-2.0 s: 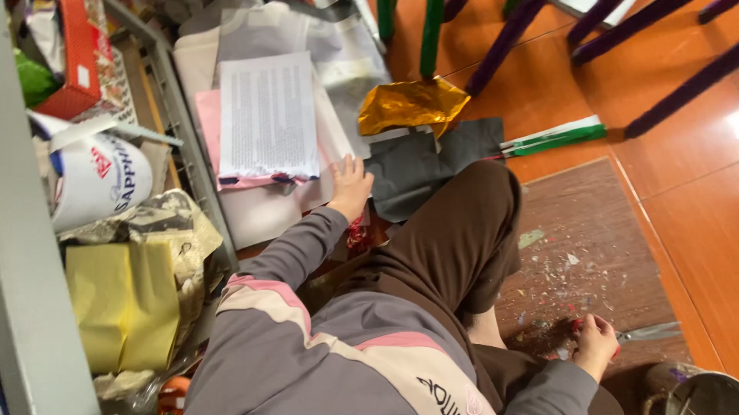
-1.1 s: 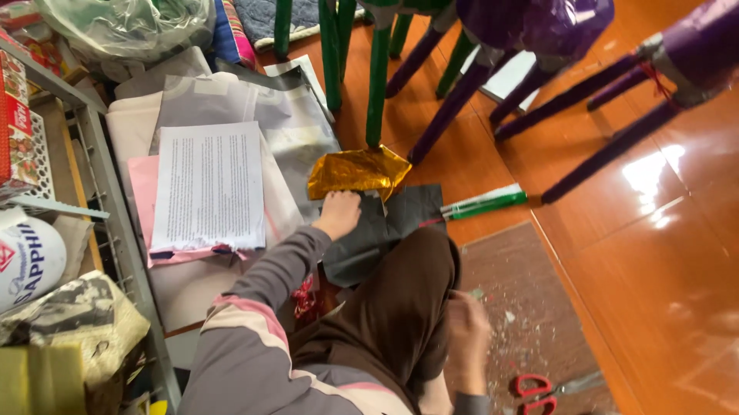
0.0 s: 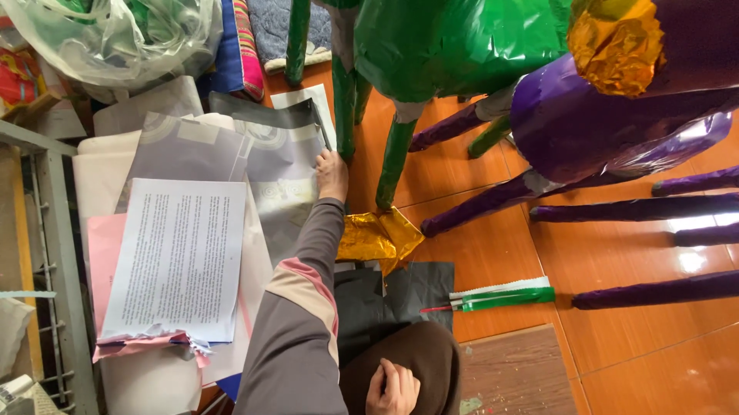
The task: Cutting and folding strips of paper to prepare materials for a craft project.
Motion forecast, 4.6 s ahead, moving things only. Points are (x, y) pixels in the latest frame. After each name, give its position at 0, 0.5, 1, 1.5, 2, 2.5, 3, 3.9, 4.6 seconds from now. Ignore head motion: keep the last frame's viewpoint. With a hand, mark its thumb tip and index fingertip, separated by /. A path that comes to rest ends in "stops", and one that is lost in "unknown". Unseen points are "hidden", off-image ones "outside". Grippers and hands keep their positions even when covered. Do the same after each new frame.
folded white paper sheet: (309, 111) (309, 109) (321, 134) (277, 151) outside outside outside outside outside
left hand: (334, 160)/(335, 161) (335, 158)/(331, 159) (314, 156)/(315, 159) (291, 178)/(290, 184) outside outside outside outside outside
right hand: (384, 364)/(381, 360) (378, 364)/(377, 361) (379, 366)/(376, 364) (380, 376)/(379, 371) outside outside outside outside outside

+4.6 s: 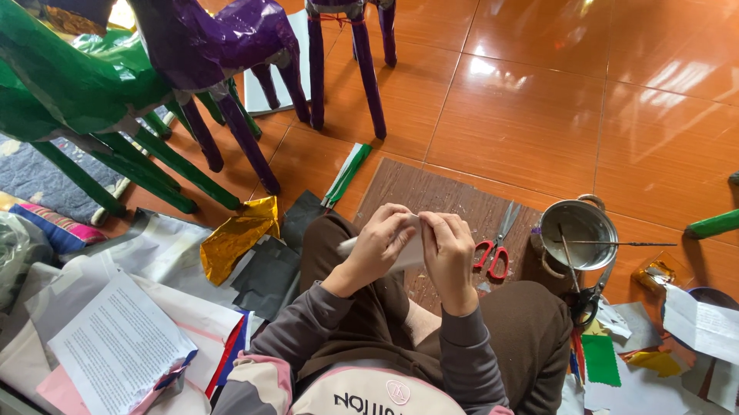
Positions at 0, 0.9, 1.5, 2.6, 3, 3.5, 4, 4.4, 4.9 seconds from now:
folded white paper sheet: (404, 246) (400, 247) (408, 239) (412, 225) (414, 225) (385, 249) (399, 310) (393, 302) (383, 320)
left hand: (414, 228)/(413, 221) (392, 221)/(391, 218) (401, 225)/(406, 209) (400, 233)/(402, 236) (402, 228)/(409, 235) (382, 238)/(381, 248) (368, 306)/(347, 307) (355, 295)/(366, 258) (349, 325)/(339, 325)
right hand: (423, 220)/(419, 216) (422, 219)/(429, 203) (404, 223)/(406, 209) (422, 211)/(416, 217) (423, 209)/(418, 213) (407, 224)/(423, 207) (407, 294)/(414, 298) (416, 293)/(416, 291) (400, 300)/(429, 301)

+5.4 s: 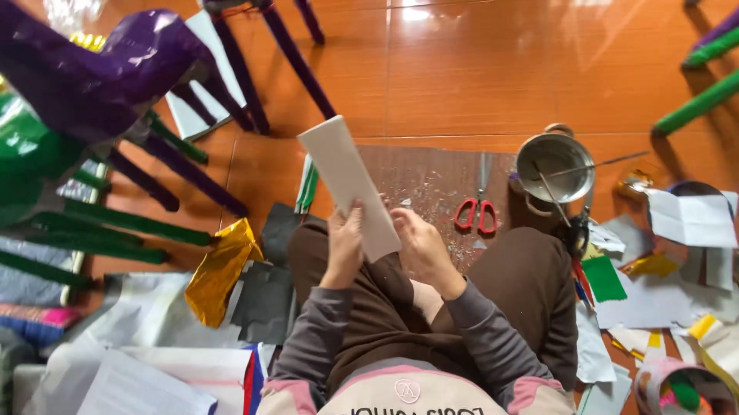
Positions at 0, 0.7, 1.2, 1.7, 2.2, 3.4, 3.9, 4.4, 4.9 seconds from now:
red-handled scissors: (479, 199) (479, 199) (469, 196) (457, 176) (457, 176) (457, 176) (457, 181) (443, 195) (410, 216)
folded white paper sheet: (349, 187) (365, 193) (317, 178) (289, 185) (304, 189) (317, 183) (313, 185) (319, 187) (307, 148)
left hand: (368, 195)/(372, 193) (389, 226)/(383, 224) (348, 210)/(343, 211) (319, 217)/(314, 213) (321, 218)/(315, 226) (334, 217)/(329, 222) (331, 219)/(326, 225) (335, 219)/(330, 228) (333, 190)/(327, 186)
right hand: (398, 219)/(391, 210) (411, 225)/(405, 234) (459, 210)/(475, 194) (417, 206)/(420, 189) (374, 193)/(384, 169) (389, 196)/(391, 193) (477, 184)/(472, 174) (455, 204)/(456, 195) (401, 241)/(402, 221)

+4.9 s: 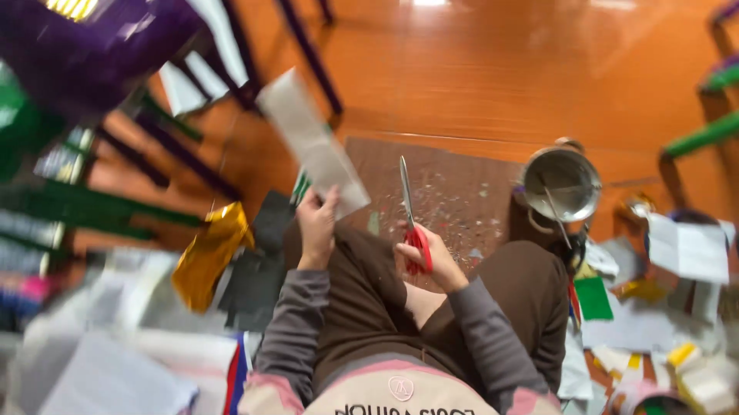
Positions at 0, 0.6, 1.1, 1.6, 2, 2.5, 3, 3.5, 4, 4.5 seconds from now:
red-handled scissors: (412, 227) (399, 278) (404, 280) (406, 277) (408, 278) (409, 276) (410, 268) (415, 229) (414, 195) (414, 191)
folded white paper sheet: (312, 144) (345, 166) (365, 176) (371, 175) (372, 183) (385, 196) (390, 201) (403, 200) stops
left hand: (336, 190)/(329, 185) (374, 212)/(365, 209) (388, 224)/(380, 221) (391, 225)/(384, 221) (391, 227)/(381, 211) (387, 198)/(380, 202) (384, 183)/(380, 193) (406, 183)/(403, 190) (401, 176)/(400, 180) (399, 175)/(398, 178)
right hand: (399, 247)/(402, 227) (394, 289)/(387, 265) (394, 288)/(389, 265) (397, 286)/(391, 268) (398, 283)/(395, 273) (399, 278)/(397, 279) (402, 267)/(395, 272) (408, 237)/(405, 241) (407, 208)/(403, 217) (404, 204)/(403, 213)

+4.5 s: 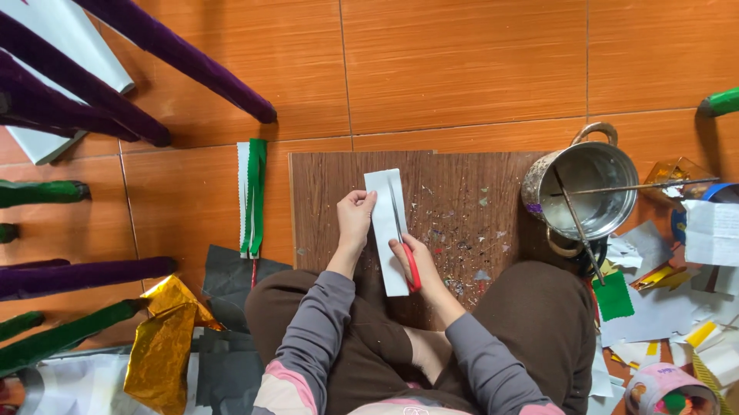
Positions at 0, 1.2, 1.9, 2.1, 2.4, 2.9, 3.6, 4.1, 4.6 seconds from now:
red-handled scissors: (402, 236) (399, 228) (375, 264) (375, 262) (376, 260) (376, 262) (377, 258) (377, 255) (374, 244)
folded white paper sheet: (389, 231) (354, 193) (325, 176) (328, 178) (329, 177) (327, 187) (342, 205) (352, 220) (358, 229)
left hand: (374, 191)/(374, 195) (357, 180)/(363, 177) (313, 162)/(333, 155) (316, 162)/(338, 156) (315, 162)/(340, 156) (300, 163)/(332, 156) (312, 164)/(342, 157) (316, 163)/(346, 155) (326, 166)/(356, 156)
right hand: (390, 240)/(389, 246) (387, 241)/(386, 237) (368, 283)/(366, 267) (365, 278)/(363, 264) (366, 278)/(366, 272) (372, 282)/(371, 280) (370, 274)/(367, 276) (369, 269)/(368, 269) (365, 257)/(365, 257)

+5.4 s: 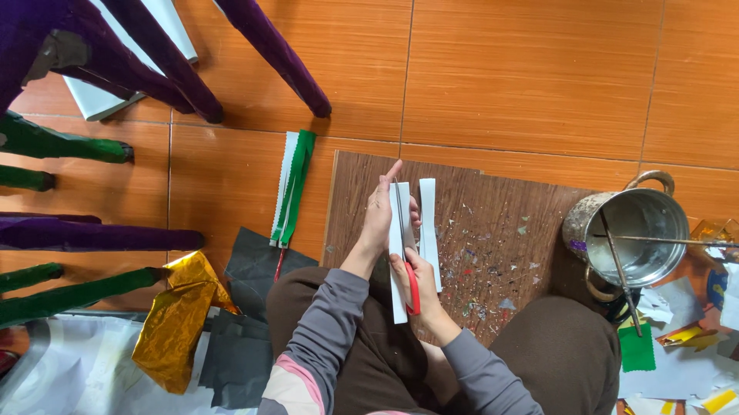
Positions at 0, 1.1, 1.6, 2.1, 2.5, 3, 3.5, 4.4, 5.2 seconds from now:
red-handled scissors: (405, 251) (398, 246) outside outside outside outside outside outside outside
folded white paper sheet: (400, 242) (384, 208) (360, 266) (337, 298) (331, 319) (332, 359) (346, 374) (366, 397) outside
narrow white paper strip: hidden (395, 198) (403, 278) stops
left hand: (382, 175)/(400, 162) (394, 221)/(390, 209) (351, 240)/(353, 225) (311, 279)/(308, 268) (309, 302)/(307, 284) (297, 342)/(327, 326) (316, 361)/(346, 344) (314, 369)/(342, 352) (408, 388)/(424, 375)
right hand: (394, 255)/(393, 265) (390, 263)/(400, 242) outside outside outside outside outside outside outside

